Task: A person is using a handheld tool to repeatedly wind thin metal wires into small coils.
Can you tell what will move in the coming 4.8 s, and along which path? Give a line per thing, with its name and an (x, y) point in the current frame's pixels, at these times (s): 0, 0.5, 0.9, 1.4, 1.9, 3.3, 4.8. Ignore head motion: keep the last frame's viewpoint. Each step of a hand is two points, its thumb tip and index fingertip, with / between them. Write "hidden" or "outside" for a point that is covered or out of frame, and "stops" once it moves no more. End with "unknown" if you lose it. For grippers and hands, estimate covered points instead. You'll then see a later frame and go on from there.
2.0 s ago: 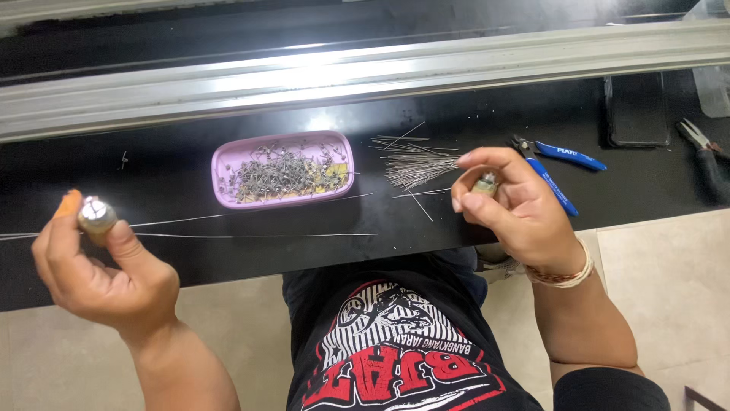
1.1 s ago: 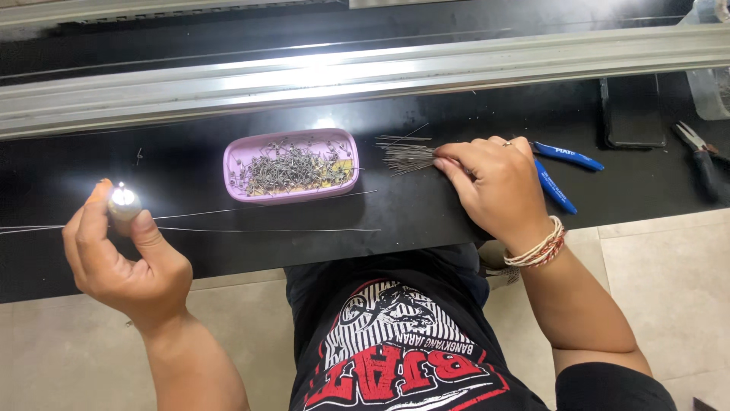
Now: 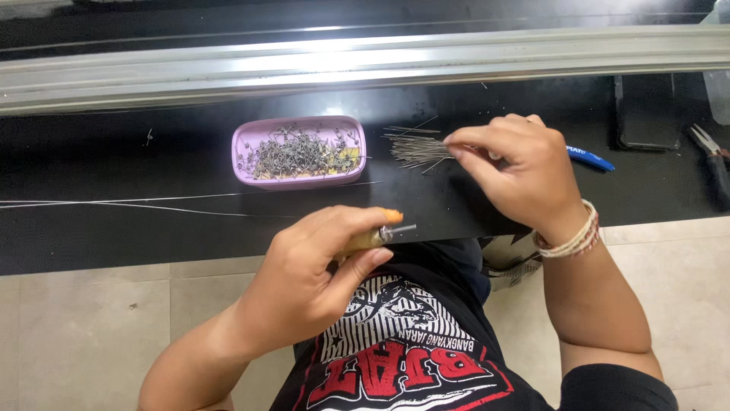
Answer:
wooden-handled tool with metal rod: (363, 239) (390, 241) (417, 256) (424, 271) (441, 291) (434, 270) (431, 241)
short wooden winding tool with metal collar: (496, 156) (503, 161) (510, 166) (521, 174) hidden hidden hidden
short thin metal wire: hidden (457, 197) (460, 238) (457, 252) (457, 247) (431, 231) (435, 258)
left hand: (386, 255)/(395, 219) (405, 258)/(415, 221) (425, 269)/(438, 238) (441, 300)/(444, 241) (438, 297)/(455, 265) (434, 284)/(433, 245) (419, 231)/(420, 227)
right hand: (457, 144)/(451, 147) (482, 155)/(477, 161) (500, 169)/(474, 200) (494, 186)/(466, 212) (486, 196)/(455, 226) (476, 292)/(478, 267) (476, 264)/(455, 257)

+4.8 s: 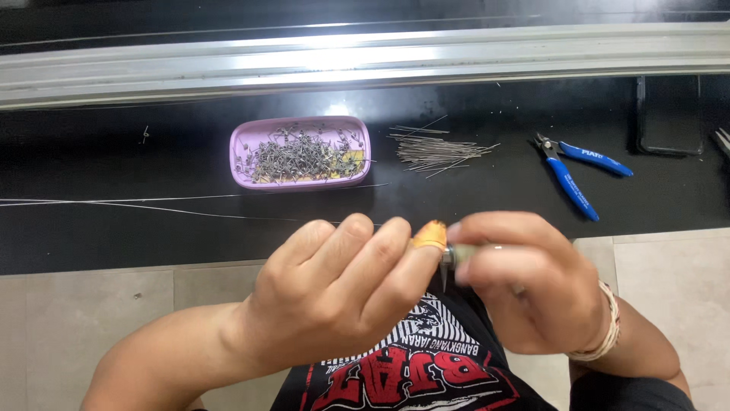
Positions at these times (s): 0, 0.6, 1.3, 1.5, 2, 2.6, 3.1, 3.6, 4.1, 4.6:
wooden-handled tool with metal rod: (440, 256) (343, 222) (254, 191) (299, 198) (399, 270) (451, 304) (447, 275) (444, 280) (439, 285) (430, 268)
short wooden winding tool with metal collar: hidden hidden (498, 173) (515, 171) (547, 195) (527, 217) (513, 284) (487, 281) (485, 285) (494, 282)
short thin metal wire: (444, 272) (436, 250) hidden hidden hidden hidden hidden hidden hidden hidden
short thin metal wire: hidden hidden hidden hidden (467, 239) (464, 261) (441, 232) (442, 237) (455, 245) (471, 242)
left hand: (427, 244)/(429, 240) (422, 243)/(419, 240) (262, 186)/(297, 145) (314, 194)/(303, 148) (425, 293)/(427, 230) (448, 309)/(461, 281) (444, 286)/(441, 251) (446, 292)/(441, 252) (441, 289)/(442, 257) (447, 275)/(460, 258)
right hand: (488, 278)/(465, 269) (489, 266)/(459, 234) (465, 156)/(462, 153) (470, 149)/(467, 142) (487, 186)/(489, 192) (473, 232)/(463, 233) (495, 293)/(503, 260) (486, 302)/(496, 276) (480, 289)/(481, 309) (500, 313)/(482, 266)

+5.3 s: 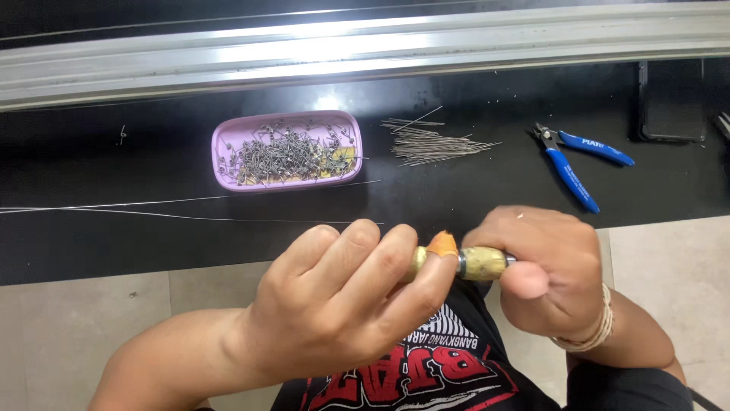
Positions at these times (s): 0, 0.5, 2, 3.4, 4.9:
wooden-handled tool with metal rod: (416, 261) (407, 253) (373, 278) (440, 283) (400, 261)
short wooden winding tool with metal collar: (482, 264) (475, 256) hidden (505, 287) (461, 262)
short thin metal wire: hidden hidden (457, 241) (435, 237) hidden
left hand: (433, 253)/(444, 248) (433, 239)/(434, 244) (401, 299)/(403, 238) (439, 294)/(436, 260) (412, 255)/(421, 247)
right hand: (522, 286)/(458, 246) (490, 284)/(470, 261) (485, 183)/(472, 197) (496, 288)/(514, 279) (494, 261)/(447, 254)

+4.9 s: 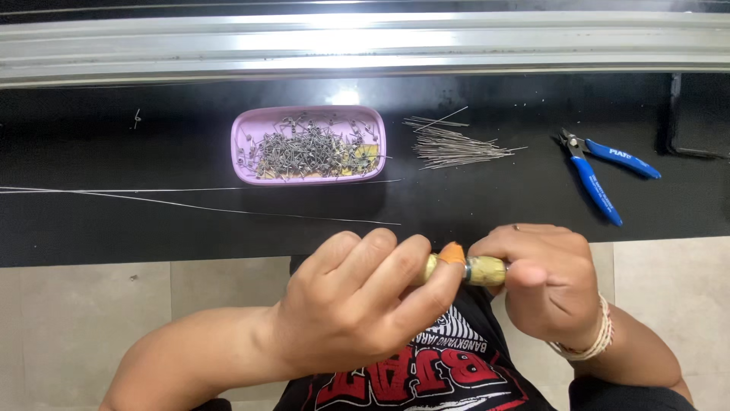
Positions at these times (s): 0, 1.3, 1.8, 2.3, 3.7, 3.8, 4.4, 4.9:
wooden-handled tool with metal rod: (428, 268) (327, 217) (275, 188) (389, 251) (428, 282) (438, 294) (469, 323) (496, 328)
short wooden winding tool with metal collar: (486, 271) (524, 175) (527, 179) (550, 176) hidden hidden hidden (569, 284)
short thin metal wire: hidden hidden hidden hidden (534, 244) (513, 257) (502, 276) (504, 275)
left hand: (441, 263)/(451, 255) (353, 225)/(353, 206) (274, 184)/(280, 136) (413, 271)/(421, 206) (454, 311)/(459, 261) (467, 327)/(473, 268) (481, 332)/(497, 302) (482, 325)/(492, 303)
right hand: (526, 274)/(468, 260) (508, 179)/(501, 158) (491, 152)/(486, 152) (500, 148)/(500, 144) (562, 212)/(537, 221) (552, 215)/(517, 229) (515, 250)/(492, 261) (520, 280)/(543, 282)

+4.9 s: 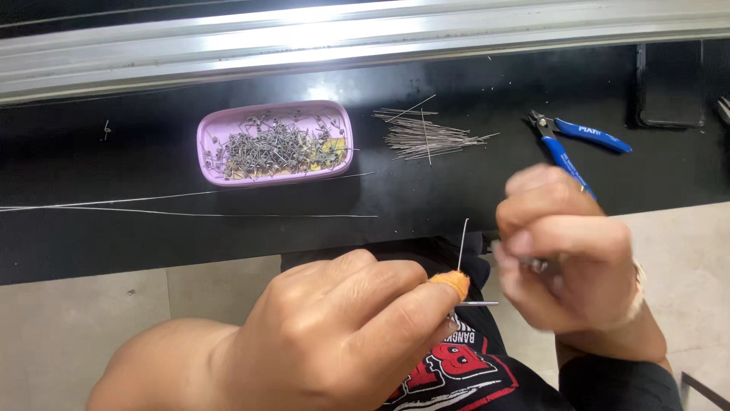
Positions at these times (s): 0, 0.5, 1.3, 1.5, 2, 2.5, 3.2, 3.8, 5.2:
wooden-handled tool with metal rod: (455, 308) (450, 294) (407, 269) (392, 266) (393, 252) (393, 249) (284, 202) (277, 195) (427, 286)
short wooden winding tool with metal collar: (534, 261) (521, 295) (475, 265) (460, 263) (453, 257) (459, 254) (498, 147) (483, 157) (508, 265)
short thin metal wire: (461, 256) (442, 249) (424, 246) (424, 249) (427, 258) (429, 266) hidden hidden hidden
left hand: (442, 307)/(451, 285) (426, 287)/(444, 270) (433, 258)/(436, 256) (406, 256)/(427, 254) (416, 240)/(416, 244) (409, 239)/(409, 239) (299, 204)/(326, 186) (288, 193)/(277, 147) (426, 289)/(427, 262)
right hand: (488, 262)/(510, 261) (508, 309)/(504, 260) (509, 282)/(468, 265) (478, 302)/(455, 271) (484, 282)/(451, 258) (471, 274)/(460, 269) (474, 155)/(470, 129) (451, 140)/(449, 143) (495, 276)/(527, 267)

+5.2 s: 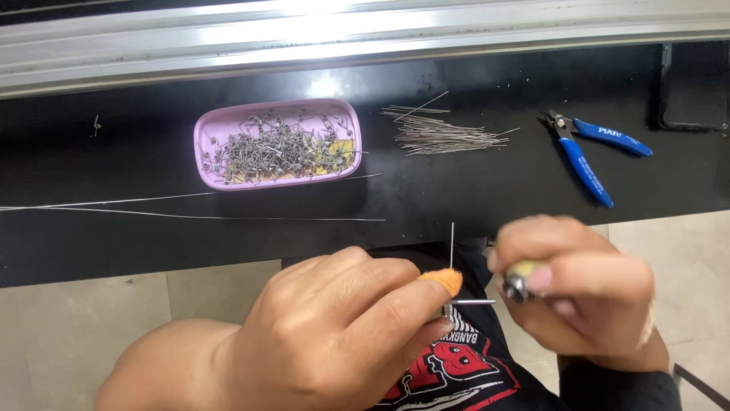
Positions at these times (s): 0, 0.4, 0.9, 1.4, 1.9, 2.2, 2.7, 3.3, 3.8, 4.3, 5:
wooden-handled tool with metal rod: (444, 311) (440, 309) (416, 300) (406, 277) (405, 275) (425, 275) (295, 217) (326, 260) (428, 305) (439, 315) (425, 297)
short wooden winding tool with metal collar: (524, 280) (482, 298) (483, 295) (475, 276) (473, 274) (471, 266) (507, 157) (536, 172) (541, 212) (512, 248) (477, 290)
short thin metal wire: (452, 251) (447, 257) (432, 267) (433, 264) (435, 262) (436, 260) hidden hidden hidden hidden hidden
short thin metal wire: hidden hidden hidden hidden hidden hidden hidden hidden (463, 286) (457, 267) (440, 247)
left hand: (443, 314)/(443, 284) (441, 314)/(437, 274) (441, 285)/(429, 302) (425, 275)/(423, 274) (426, 270)/(430, 260) (414, 270)/(412, 255) (316, 211)/(328, 205) (359, 266)/(347, 206) (445, 324)/(457, 276) (443, 324)/(452, 288) (428, 303)/(431, 265)
right hand: (509, 290)/(545, 284) (488, 314)/(501, 287) (523, 311)/(486, 299) (510, 290)/(465, 256) (508, 296)/(454, 255) (489, 284)/(457, 253) (489, 165)/(483, 143) (485, 141)/(484, 142) (496, 227)/(467, 249) (485, 242)/(474, 253) (475, 306)/(488, 310)

